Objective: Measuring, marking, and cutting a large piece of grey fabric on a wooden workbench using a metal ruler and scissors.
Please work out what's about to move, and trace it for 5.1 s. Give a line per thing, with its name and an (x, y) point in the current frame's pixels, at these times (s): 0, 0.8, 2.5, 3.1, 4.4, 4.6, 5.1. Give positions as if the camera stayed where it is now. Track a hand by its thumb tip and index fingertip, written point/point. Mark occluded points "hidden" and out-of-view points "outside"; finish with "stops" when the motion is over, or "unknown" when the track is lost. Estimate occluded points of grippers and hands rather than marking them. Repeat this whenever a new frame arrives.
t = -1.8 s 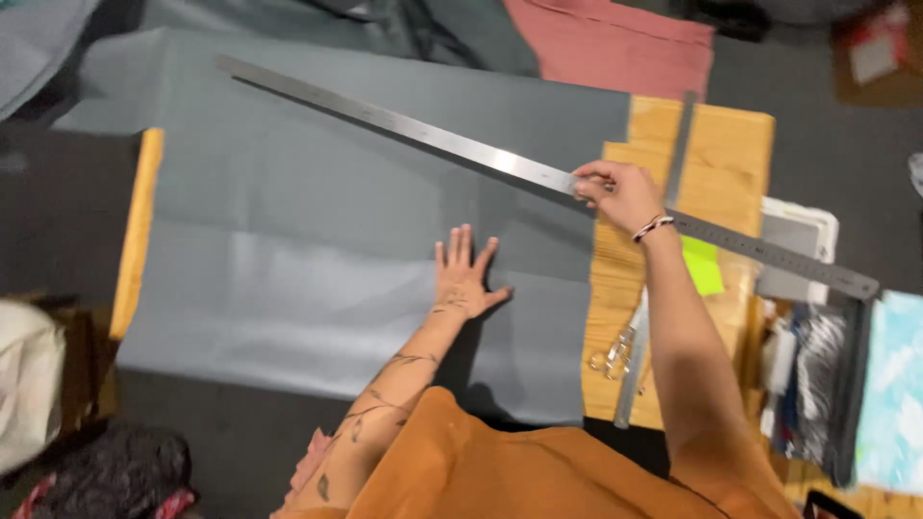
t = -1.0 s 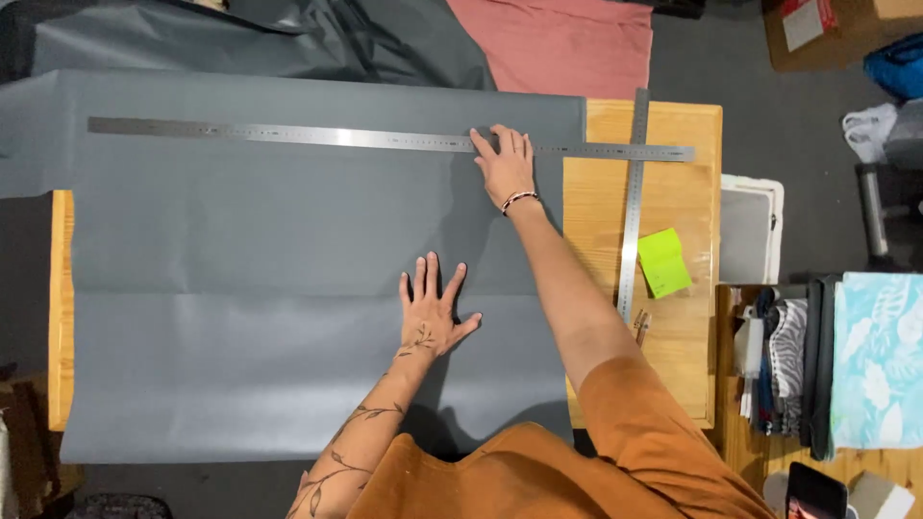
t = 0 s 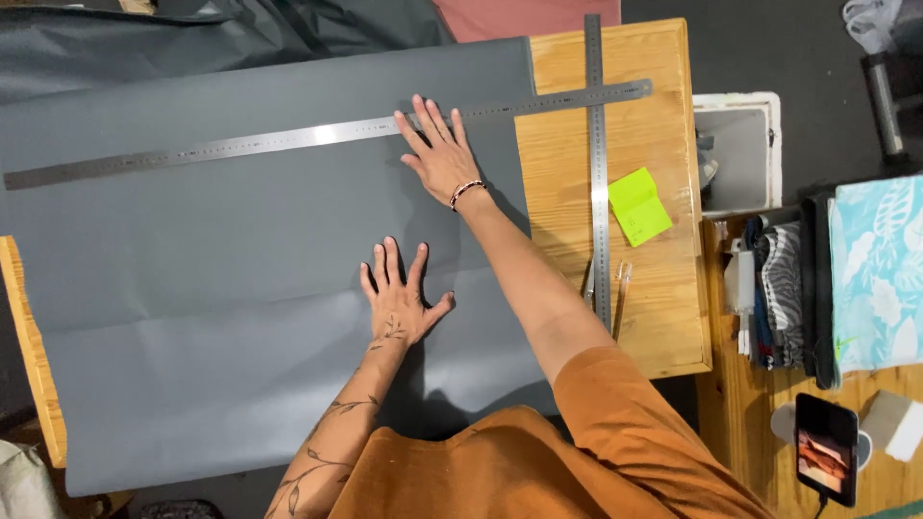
long metal ruler: (339, 133) (343, 138) (333, 126) (368, 132) (366, 133) (364, 133) (307, 131)
orange pen: (622, 298) (622, 298) (484, 122) (551, 112) (553, 112) (553, 112) (412, 134)
left hand: (451, 297)/(423, 244) (449, 297)/(420, 245) (162, 156)/(132, 166) (155, 174)/(166, 178) (146, 167)/(140, 206) (148, 166)/(141, 204) (167, 156)/(100, 159)
right hand: (402, 154)/(395, 115) (622, 306)/(650, 287) (473, 132)/(472, 108) (541, 124)/(537, 100) (550, 132)/(539, 98) (547, 141)/(539, 97) (395, 147)/(393, 125)

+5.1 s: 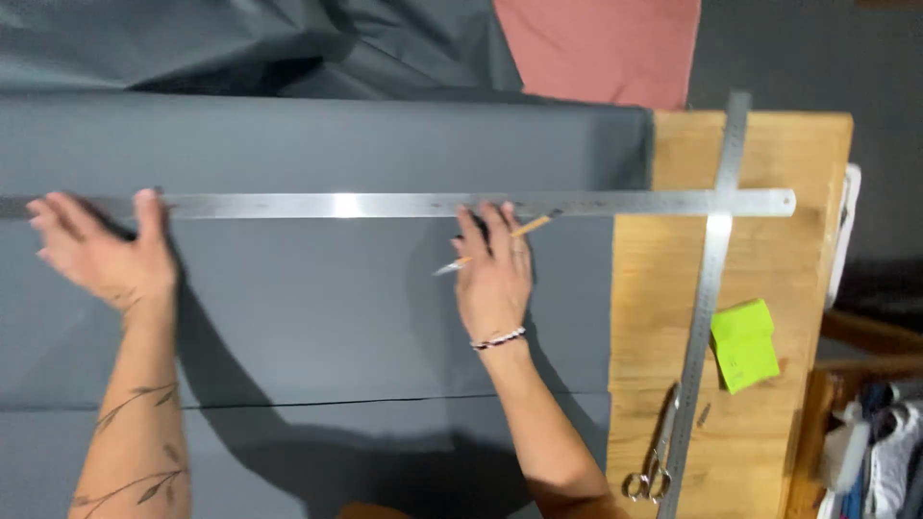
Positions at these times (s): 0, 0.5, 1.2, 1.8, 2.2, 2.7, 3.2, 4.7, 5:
long metal ruler: (346, 205) (248, 229) outside outside outside outside outside (402, 274) (415, 296)
orange pen: (496, 244) (518, 233) (160, 182) outside outside outside (108, 247) (368, 250) (437, 276)
left hand: (149, 198)/(52, 199) (29, 223)/(37, 220) (4, 250)/outside (10, 252)/(4, 233) (13, 253)/(0, 227) (26, 253)/(11, 223) (52, 245)/outside (217, 285)/(204, 265) (213, 276)/(201, 265)
right hand: (463, 241)/(465, 212) (487, 224)/(487, 208) (128, 222)/(185, 167) outside outside outside (76, 198)/(81, 180) (345, 261)/(351, 242) (411, 275)/(426, 253)

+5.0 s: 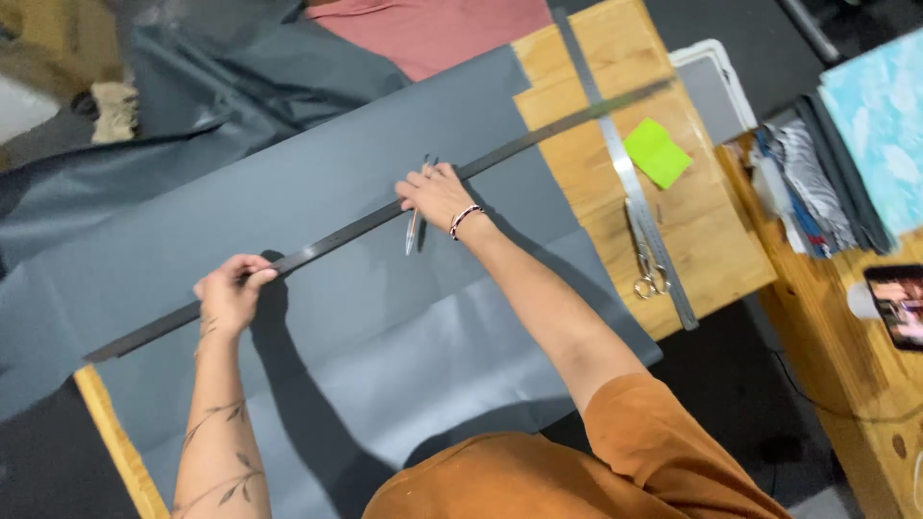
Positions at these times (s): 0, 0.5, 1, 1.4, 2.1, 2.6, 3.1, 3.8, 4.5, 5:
long metal ruler: (404, 206) (619, 149) (723, 174) (709, 152) (709, 152) (709, 152) hidden hidden hidden hidden
short metal ruler: (626, 173) (626, 173) (626, 173) (626, 173) (627, 165) (546, 149) (223, 389) (138, 415) (138, 448) (152, 450)
orange pen: (418, 206) (594, 192) (676, 167) (657, 170) (626, 177) (563, 190) (259, 422) (141, 329) (115, 325) (115, 329)
left hand: (275, 268)/(266, 265) (440, 220)/(424, 190) (479, 262)/(466, 231) (478, 260)/(465, 230) (459, 275)/(452, 251) (344, 349)/(330, 336) (193, 443)/(180, 432) (187, 457)/(166, 436) (149, 383)/(105, 380) (163, 378)/(107, 391)
right hand: (400, 211)/(404, 196) (605, 172)/(596, 141) (682, 152)/(697, 131) (661, 160)/(674, 154) (639, 169)/(651, 157) (569, 169)/(558, 142) (250, 408)/(235, 378) (124, 330)/(102, 314) (96, 329)/(81, 326) (95, 332)/(83, 329)

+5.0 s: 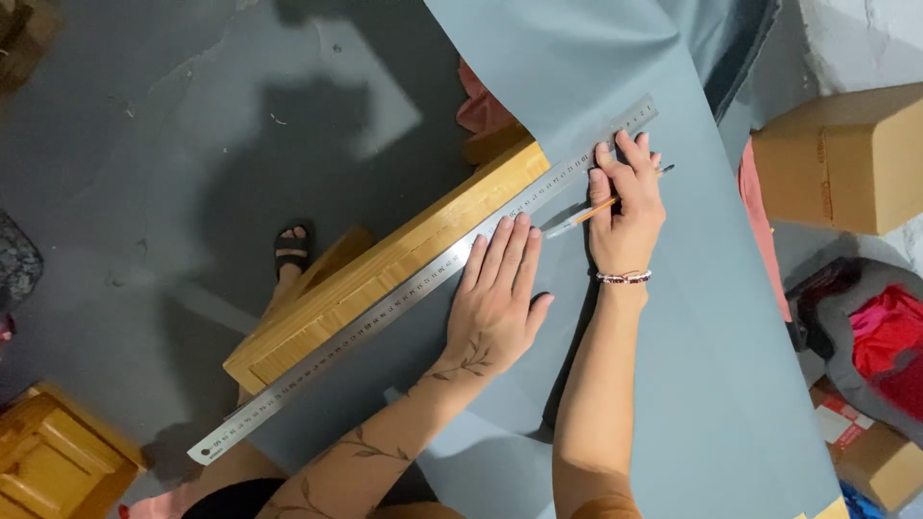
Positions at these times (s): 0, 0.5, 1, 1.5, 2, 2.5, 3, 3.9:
orange pen: (606, 203) (605, 205) (603, 204) (602, 204) (602, 205) (603, 203) (602, 204) (711, 71)
right hand: (595, 170)/(597, 149) (594, 170)/(595, 147) (592, 169)/(595, 145) (591, 168)/(595, 145) (593, 168)/(595, 146) (591, 169)/(593, 145) (589, 168)/(594, 145) (650, 91)/(653, 97)

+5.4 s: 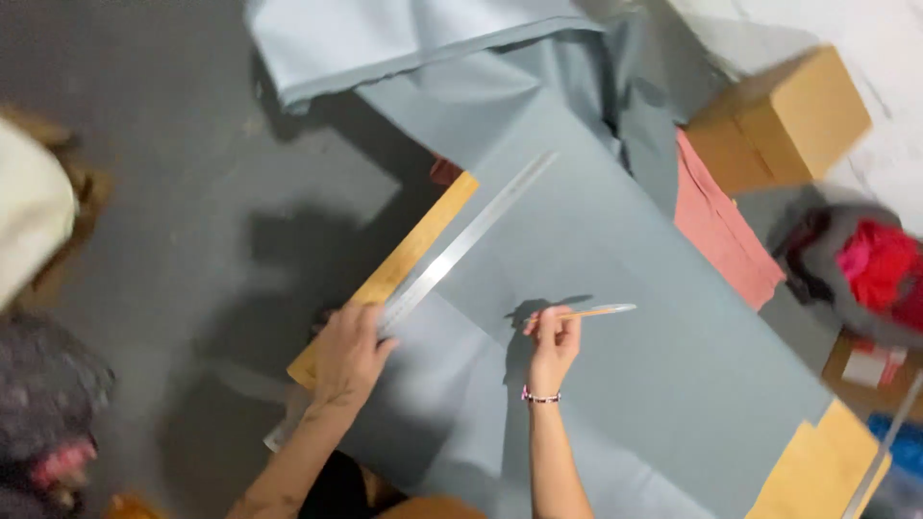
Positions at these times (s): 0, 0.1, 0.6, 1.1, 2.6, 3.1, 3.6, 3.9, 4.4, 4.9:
short metal ruler: (415, 291) (420, 290) (425, 288) (596, 382) outside outside outside outside stops
orange pen: (580, 313) (574, 329) (466, 390) hidden outside outside outside outside outside outside
left hand: (391, 343)/(381, 310) (373, 354)/(361, 326) (369, 349)/(364, 329) (523, 429)/(519, 414) outside outside outside outside/(667, 518) outside/(662, 515) (587, 436)/(599, 433)
right hand: (549, 308)/(548, 312) (539, 328)/(541, 328) (443, 383)/(447, 376) (534, 476)/(536, 478) outside outside outside outside outside outside

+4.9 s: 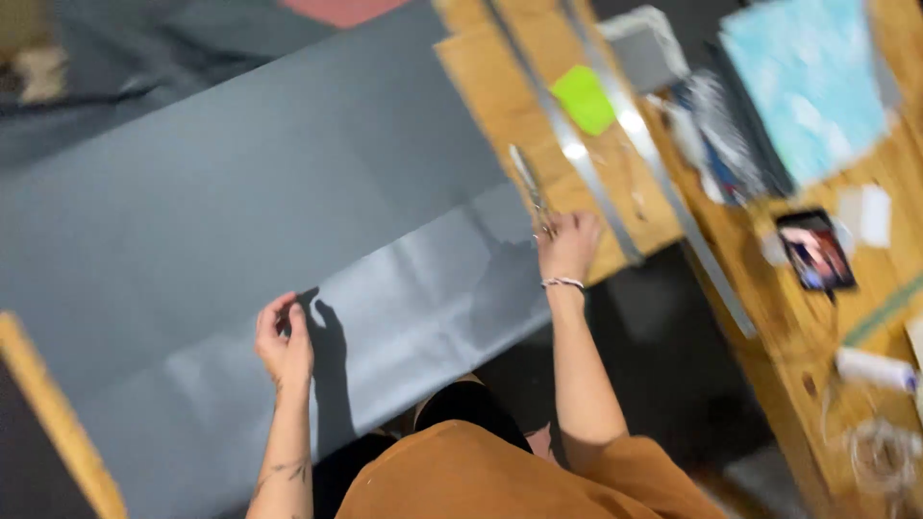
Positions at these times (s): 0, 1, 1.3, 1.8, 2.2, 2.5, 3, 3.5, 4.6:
metal scissors: (535, 198) (15, 395) (5, 374) outside outside outside outside outside outside
large grey fabric: (281, 252) (281, 252) (275, 259) (262, 257) stops
left hand: (294, 309)/(292, 298) outside/(23, 333) outside/(6, 324) outside outside outside outside outside outside
right hand: (531, 229)/(549, 229) (40, 414)/(61, 435) (32, 395)/(51, 422) (10, 380)/(34, 399) (6, 374)/(30, 395) outside/(24, 394) outside/(10, 387) outside/(11, 384) outside

